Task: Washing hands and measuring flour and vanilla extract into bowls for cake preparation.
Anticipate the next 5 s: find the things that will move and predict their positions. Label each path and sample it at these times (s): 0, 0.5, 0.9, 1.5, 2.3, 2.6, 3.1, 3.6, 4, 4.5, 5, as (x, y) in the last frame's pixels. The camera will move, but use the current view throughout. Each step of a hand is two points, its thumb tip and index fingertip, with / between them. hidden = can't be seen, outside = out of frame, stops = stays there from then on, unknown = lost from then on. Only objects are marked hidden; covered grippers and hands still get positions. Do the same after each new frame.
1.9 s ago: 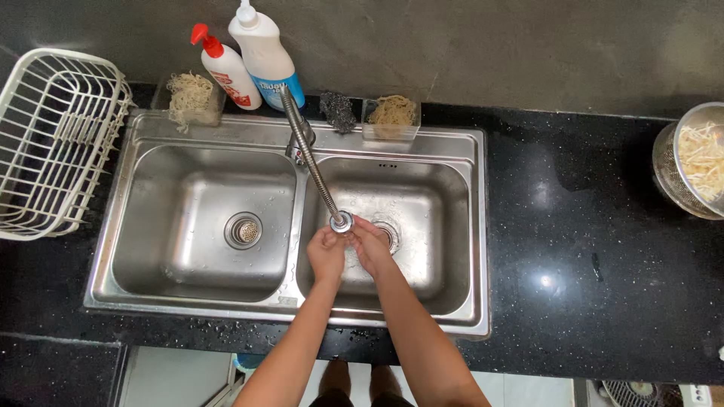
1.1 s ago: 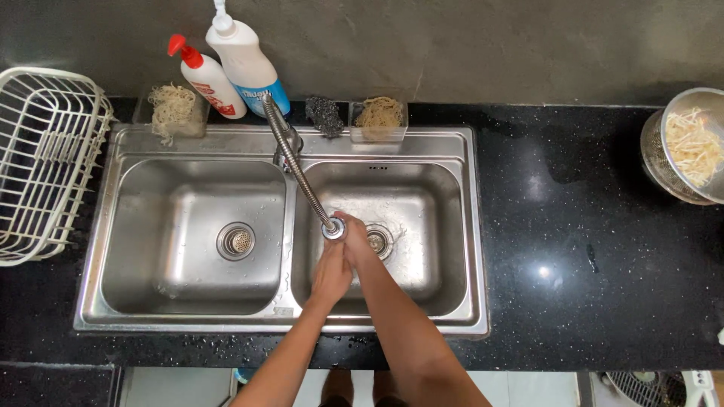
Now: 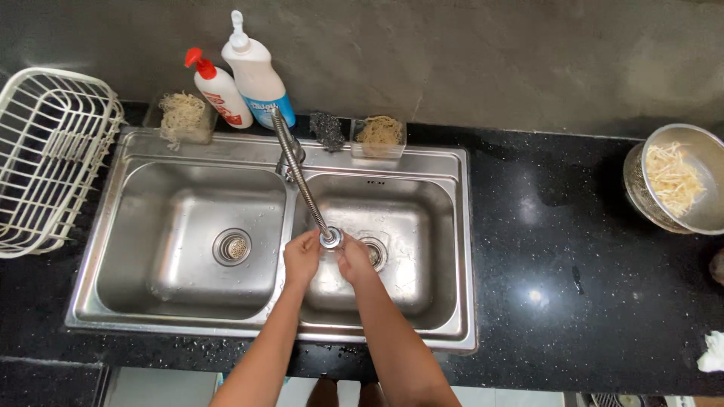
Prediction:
left hand: (320, 237)/(322, 232) (330, 243)/(332, 250) (311, 245)/(317, 236) (285, 158)/(297, 159) (257, 266)/(232, 237) (346, 282)/(337, 284) (377, 290)/(373, 279) (445, 312)/(422, 275) outside outside outside
right hand: (342, 232)/(336, 229) (337, 231)/(336, 239) (333, 240)/(327, 231) (344, 254)/(341, 246) (376, 279)/(386, 250) (380, 255)/(390, 245) (398, 273)/(408, 253) (477, 366)/(481, 314) outside outside outside

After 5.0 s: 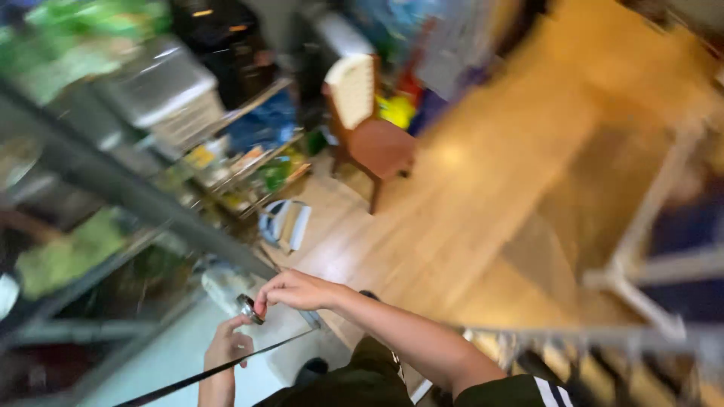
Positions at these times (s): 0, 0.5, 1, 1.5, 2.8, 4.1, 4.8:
glass door with round metal knob: (247, 308) (252, 335) outside outside hidden hidden hidden
left hand: (231, 334)/(243, 322) (242, 365)/(248, 344) outside outside outside outside outside
right hand: (269, 299)/(261, 312) (276, 310)/(267, 332) (339, 375)/outside outside outside outside outside

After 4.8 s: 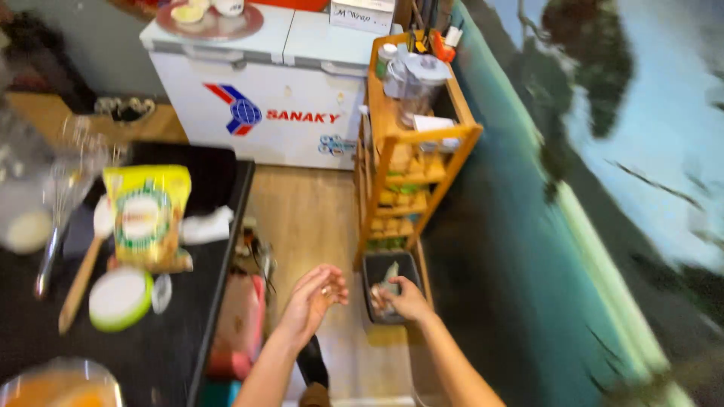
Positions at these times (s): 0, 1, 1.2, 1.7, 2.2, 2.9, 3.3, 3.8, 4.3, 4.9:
white paper tissue: hidden outside outside (341, 17) (271, 18) (238, 44) (189, 73) (242, 58) (204, 78) (200, 202)
left hand: (324, 273)/(335, 274) outside outside outside outside (211, 53)/(233, 42) (178, 74)/(192, 63) (231, 53)/(225, 57) (209, 62)/(190, 64) (191, 188)/(171, 192)
right hand: (381, 290)/(392, 281) (398, 2)/(397, 8) (373, 25)/(374, 30) (341, 40)/(336, 42) (275, 25)/(265, 30) (231, 2)/(201, 20) (237, 45)/(223, 58) (242, 50)/(220, 53) (208, 81)/(193, 98) (184, 192)/(178, 213)

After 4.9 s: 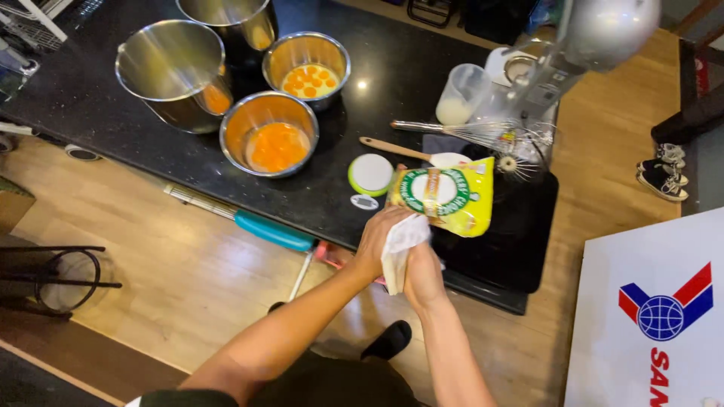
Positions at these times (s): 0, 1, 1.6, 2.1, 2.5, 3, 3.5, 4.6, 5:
white paper tissue: (403, 244) (294, 184) (148, 127) (155, 99) (207, 66) (263, 35) (326, 167) (354, 173) (387, 126)
steel mixer bowl with egg whites: (175, 74) (175, 74) (176, 71) (190, 58) (226, 22) outside stops
steel mixer bowl with egg whites: (232, 19) (232, 19) (228, 5) outside (86, 13) (97, 48) (146, 67) (159, 64) (159, 64)
steel bowl with orange yolks in brownish liquid: (269, 135) (269, 135) (269, 135) (269, 135) (269, 135) (269, 135) (269, 135) (357, 122) (394, 84)
steel bowl with yolks in pale milk: (307, 70) (307, 70) (307, 70) (307, 70) (307, 70) (307, 70) (307, 70) (303, 62) (284, 79)
left hand: (415, 238)/(415, 217) (190, 116)/(180, 89) outside/(187, 20) outside/(114, 5) (44, 28)/(54, 36) (52, 67)/(53, 84) (91, 78)/(93, 91) (279, 87)/(278, 92) (254, 93)/(254, 101)
right hand: (420, 229)/(401, 221) (294, 173)/(283, 180) (157, 98)/(146, 114) (169, 73)/(167, 81) (218, 39)/(209, 47) (266, 4)/(265, 20) (326, 145)/(330, 155) (358, 148)/(359, 153) (391, 102)/(393, 108)

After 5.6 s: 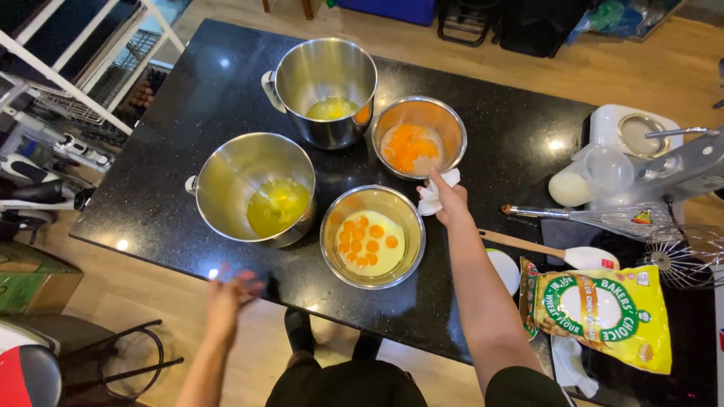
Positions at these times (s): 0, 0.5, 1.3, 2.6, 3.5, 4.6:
white paper tissue: (436, 193) (455, 274) (422, 303) (332, 305) (328, 272) (269, 280)
steel mixer bowl with egg whites: (257, 189) (271, 176) (288, 167) stops
left hand: (241, 280)/(230, 264) (250, 230)/(239, 217) (278, 253)/(271, 243) (230, 318)/(238, 316) (262, 333)/(269, 327) (202, 306)/(210, 306)
right hand: (433, 168)/(432, 175) (463, 262)/(449, 254) (418, 315)/(433, 299) (295, 299)/(334, 295) (297, 277)/(308, 262) (274, 302)/(271, 281)

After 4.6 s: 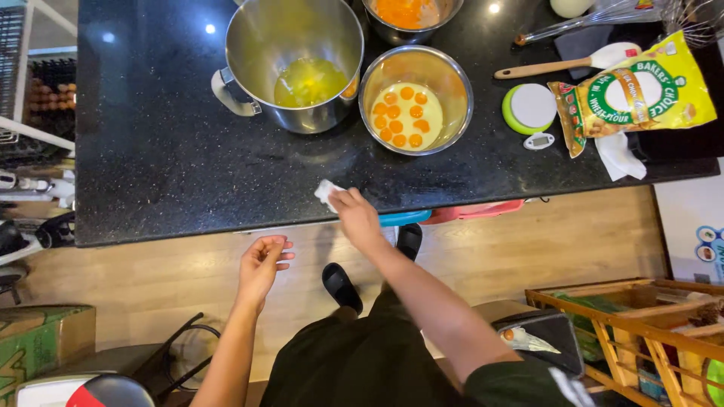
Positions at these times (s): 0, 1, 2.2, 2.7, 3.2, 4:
white paper tissue: (329, 194) (234, 197) (447, 210) (503, 281) (476, 277) (571, 317)
left hand: (279, 242)/(284, 241) (210, 276)/(220, 272) (371, 216)/(391, 238) (505, 261)/(501, 265) (451, 259)/(449, 266) (543, 275)/(537, 279)
right hand: (343, 214)/(332, 195) (245, 197)/(235, 194) (455, 226)/(455, 212) (505, 290)/(504, 285) (472, 280)/(474, 276) (568, 310)/(571, 312)

